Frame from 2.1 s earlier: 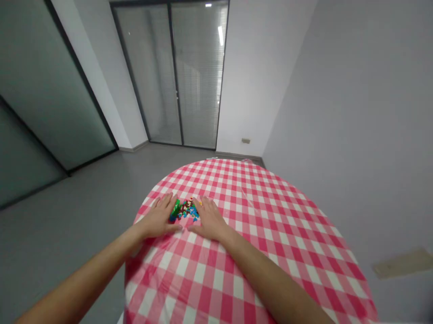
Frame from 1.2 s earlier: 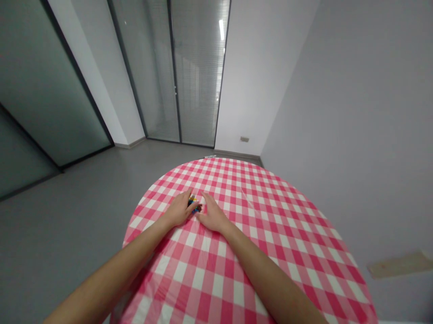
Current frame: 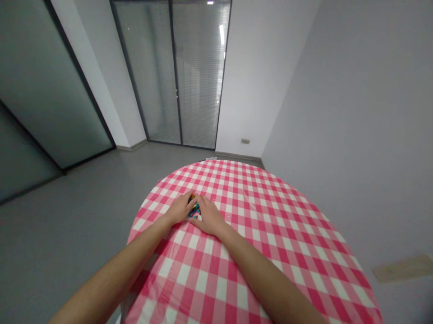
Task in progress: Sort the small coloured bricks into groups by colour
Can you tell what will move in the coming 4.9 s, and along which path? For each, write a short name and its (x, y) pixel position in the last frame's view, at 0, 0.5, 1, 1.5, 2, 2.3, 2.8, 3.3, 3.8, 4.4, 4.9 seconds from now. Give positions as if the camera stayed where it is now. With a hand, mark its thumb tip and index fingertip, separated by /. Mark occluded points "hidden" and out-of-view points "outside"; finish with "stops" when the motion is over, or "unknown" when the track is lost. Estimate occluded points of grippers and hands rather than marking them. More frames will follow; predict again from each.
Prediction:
pile of small coloured bricks: (195, 211) (180, 217) (196, 210) (184, 216) (182, 214) (193, 213) (180, 219) (194, 210) (180, 204) (192, 205) (196, 206)
left hand: (197, 199)/(197, 192) (183, 230)/(176, 199) (199, 203)/(196, 193) (182, 215)/(178, 197) (184, 219)/(177, 195) (194, 203)/(193, 197) (182, 236)/(179, 202) (200, 213)/(195, 193) (172, 194)/(175, 186) (202, 209)/(192, 191) (205, 207)/(197, 191)
right hand: (191, 220)/(195, 195) (181, 193)/(176, 193) (191, 223)/(196, 196) (187, 193)/(187, 188) (184, 207)/(179, 204) (188, 223)/(195, 198) (179, 195)/(174, 193) (203, 193)/(200, 188) (174, 209)/(180, 188) (242, 202)/(243, 191) (259, 231)/(259, 214)

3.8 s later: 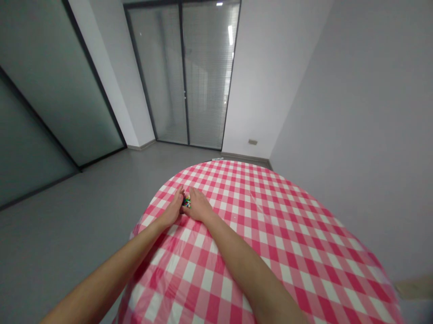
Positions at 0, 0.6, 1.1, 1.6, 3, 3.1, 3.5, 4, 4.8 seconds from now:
pile of small coloured bricks: (187, 202) (199, 204) (203, 206) (194, 204) stops
left hand: (180, 193)/(182, 185) (208, 209)/(199, 190) (211, 207)/(204, 191) (229, 261)/(230, 231) unknown
right hand: (181, 208)/(187, 187) (249, 204)/(250, 192) (266, 233)/(267, 216) (260, 263)/(255, 238) unknown

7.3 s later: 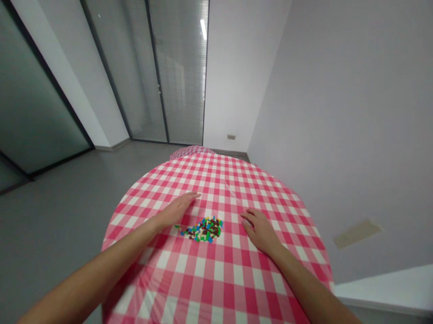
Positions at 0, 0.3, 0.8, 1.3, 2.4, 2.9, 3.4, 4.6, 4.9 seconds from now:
pile of small coloured bricks: (205, 230) (205, 230) (214, 228) (210, 228) stops
left hand: (190, 198)/(200, 197) (178, 215)/(179, 203) (219, 230)/(220, 219) (211, 206)/(215, 206) (208, 214)/(210, 216) (197, 217)/(201, 219) (186, 244)/(187, 242) (197, 196)/(197, 198) (206, 202)/(209, 201)
right hand: (244, 220)/(241, 216) (243, 217)/(240, 217) (220, 205)/(215, 204) (223, 209)/(219, 210) (220, 216)/(215, 217) stops

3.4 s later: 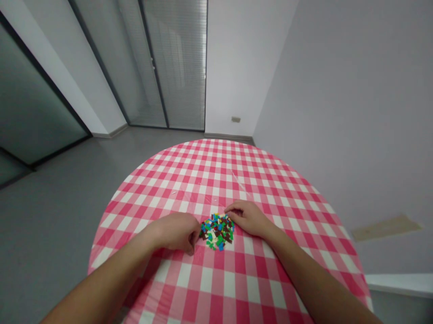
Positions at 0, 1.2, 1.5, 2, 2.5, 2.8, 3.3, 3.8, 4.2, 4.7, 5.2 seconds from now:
left hand: (189, 250)/(190, 248) (201, 191)/(200, 193) (211, 197)/(215, 196) (213, 200)/(217, 193) (215, 197)/(214, 201) (206, 187)/(209, 189) (207, 190)/(210, 188) (203, 191)/(209, 192) (209, 193)/(212, 194) stops
right hand: (229, 213)/(225, 213) (229, 211)/(225, 213) (229, 211)/(225, 213) (239, 206)/(236, 207) (239, 209)/(233, 205) (218, 192)/(213, 193) (213, 193)/(210, 195) (218, 188)/(213, 188) (215, 192)/(212, 194) (216, 192)/(215, 195) (220, 194)/(218, 196)

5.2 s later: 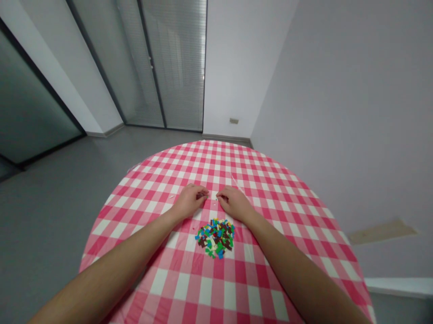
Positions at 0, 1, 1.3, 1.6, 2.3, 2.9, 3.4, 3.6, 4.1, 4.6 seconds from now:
right hand: (219, 198)/(217, 199) (218, 192)/(216, 196) (219, 196)/(217, 198) (217, 195)/(215, 198) (215, 195)/(212, 197) (213, 196)/(210, 197) (212, 199)/(209, 199) (211, 199)/(208, 200) (209, 196)/(207, 197) (211, 196)/(207, 196)

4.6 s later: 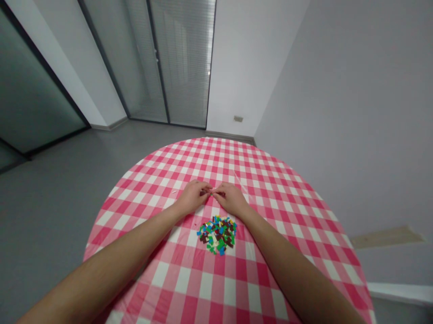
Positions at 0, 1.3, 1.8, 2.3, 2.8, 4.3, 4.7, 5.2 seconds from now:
left hand: (208, 194)/(213, 190) (209, 193)/(212, 190) (206, 193)/(212, 190) (211, 194)/(215, 192) (203, 183)/(206, 180) (209, 184)/(209, 180) (202, 186)/(207, 180) (204, 186)/(208, 183)

